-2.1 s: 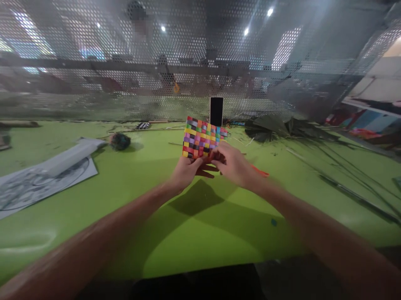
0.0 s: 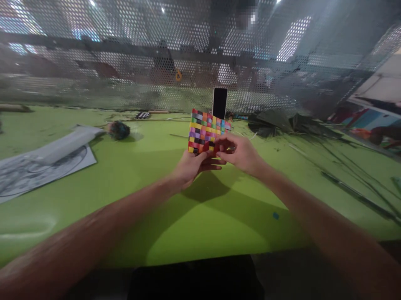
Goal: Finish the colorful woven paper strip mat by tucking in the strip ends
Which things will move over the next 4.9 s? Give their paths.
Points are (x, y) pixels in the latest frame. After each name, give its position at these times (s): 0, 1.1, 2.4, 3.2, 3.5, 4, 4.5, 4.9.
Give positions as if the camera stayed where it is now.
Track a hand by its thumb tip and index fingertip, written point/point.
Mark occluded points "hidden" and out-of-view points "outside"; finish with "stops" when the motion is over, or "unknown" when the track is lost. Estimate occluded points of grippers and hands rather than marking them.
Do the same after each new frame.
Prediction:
colorful woven paper mat: (207, 133) (207, 135) (203, 129) (209, 125) (208, 124) (208, 127) (208, 126) (205, 126)
left hand: (212, 151)/(218, 147) (211, 151)/(218, 148) (204, 142)/(208, 141) (206, 141)/(211, 141) (207, 141)/(211, 142) (205, 141)/(211, 143) (207, 142)/(209, 145) (208, 145)/(207, 146)
right hand: (217, 153)/(214, 144) (219, 151)/(217, 147) (231, 133)/(232, 133) (221, 148)/(224, 146) (220, 149)/(223, 146) (221, 148)/(222, 144) (219, 146)/(220, 142) (220, 151)/(217, 147)

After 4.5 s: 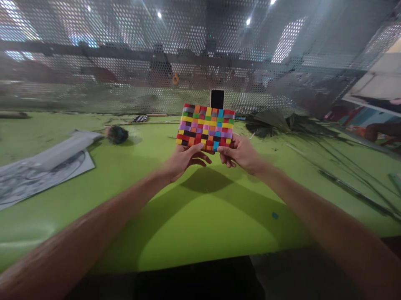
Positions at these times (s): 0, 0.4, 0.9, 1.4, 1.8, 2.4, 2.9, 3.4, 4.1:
left hand: (205, 144)/(207, 146) (206, 147)/(205, 148) (211, 148)/(209, 147) (211, 151)/(209, 152) (212, 152)/(208, 151) (209, 148)/(203, 164) (210, 150)/(199, 163) (209, 151)/(203, 166) (194, 137)/(195, 147)
right hand: (217, 148)/(218, 143) (217, 152)/(215, 149) (213, 153)/(217, 153) (210, 155)/(212, 151) (210, 157)/(214, 157) (211, 155)/(215, 157) (210, 157)/(213, 159) (210, 156)/(214, 161) (214, 150)/(219, 155)

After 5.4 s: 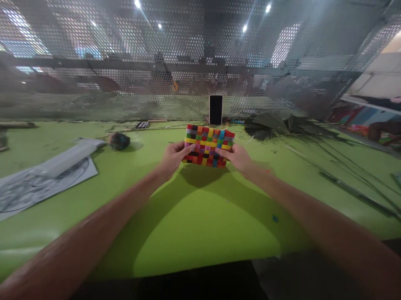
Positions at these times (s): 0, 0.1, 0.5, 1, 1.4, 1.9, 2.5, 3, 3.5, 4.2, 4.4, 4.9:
colorful woven paper mat: (207, 146) (207, 150) (209, 152) (206, 145) (206, 151) (203, 149) (201, 149) (207, 155) (207, 153) (208, 157) (206, 156) (208, 160)
left hand: (197, 145)/(197, 146) (198, 148)/(197, 147) (199, 151)/(197, 152) (197, 147)/(196, 141) (201, 150)/(203, 144) (218, 161)/(216, 154) (214, 156)/(207, 147) (211, 158)/(210, 153) (212, 155)/(209, 149) (208, 155)/(215, 148) (208, 156)/(216, 148) (210, 158)/(219, 148)
right hand: (213, 151)/(217, 151) (215, 148)/(217, 149) (218, 146)/(220, 151) (219, 147)/(216, 140) (214, 147)/(211, 146) (200, 172)/(201, 142) (202, 171)/(200, 153) (202, 171)/(203, 170) (205, 166)/(203, 158) (210, 150)/(210, 149) (209, 151)/(206, 150) (210, 155)/(205, 152)

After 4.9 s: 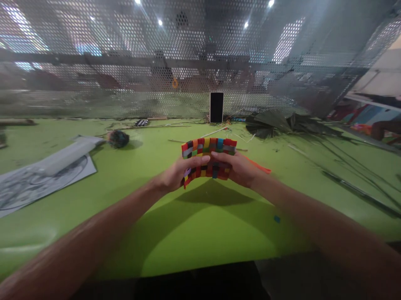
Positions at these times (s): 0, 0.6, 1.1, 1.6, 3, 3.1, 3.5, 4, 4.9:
colorful woven paper mat: (209, 158) (209, 163) (208, 164) (209, 164) (213, 148) (213, 149) (216, 148) (215, 151) (203, 143)
left hand: (211, 156)/(220, 146) (213, 152)/(214, 150) (212, 150)/(214, 152) (213, 149)/(214, 150) (198, 142)/(196, 143) (197, 143)/(195, 145) (199, 143)/(200, 147) (201, 145)/(200, 149) (187, 137)/(191, 138)
right hand: (211, 153)/(205, 150) (207, 153)/(204, 152) (204, 154)/(204, 152) (205, 155)/(204, 152) (216, 141)/(216, 138) (215, 142)/(215, 139) (220, 139)/(217, 138) (218, 142)/(216, 140) (216, 147)/(214, 155)

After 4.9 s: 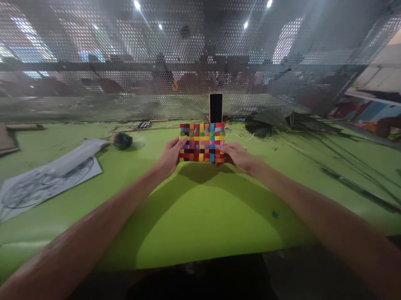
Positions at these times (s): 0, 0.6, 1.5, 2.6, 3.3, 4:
colorful woven paper mat: (202, 142) (205, 142) (205, 140) (204, 137) (210, 132) (208, 134)
left hand: (187, 137)/(191, 139) (203, 149)/(199, 155) (202, 147)/(198, 156) (203, 157)/(200, 153) (198, 149)/(198, 150) (197, 148)/(197, 146)
right hand: (215, 146)/(213, 154) (209, 162)/(213, 163) (213, 158)/(214, 155) (216, 155)/(216, 153) (221, 148)/(224, 144) (216, 155)/(216, 151)

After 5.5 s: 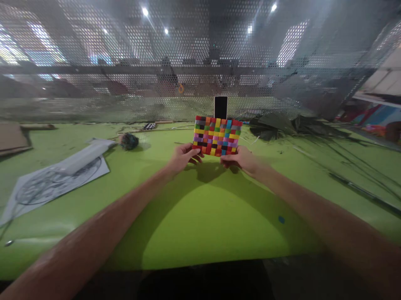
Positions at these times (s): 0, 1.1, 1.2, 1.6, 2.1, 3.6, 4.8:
colorful woven paper mat: (217, 137) (217, 140) (217, 140) (222, 134) (208, 162) (214, 140) (166, 132)
left hand: (200, 149)/(201, 151) (199, 148)/(202, 150) (198, 148)/(201, 150) (194, 141)/(198, 143) (201, 150)/(202, 149) (173, 136)/(173, 136) (164, 127)/(161, 123)
right hand: (219, 158)/(221, 154) (221, 144)/(213, 153) (221, 144)/(211, 154) (222, 142)/(213, 145) (223, 153)/(221, 134) (227, 146)/(229, 145) (219, 149)/(213, 149)

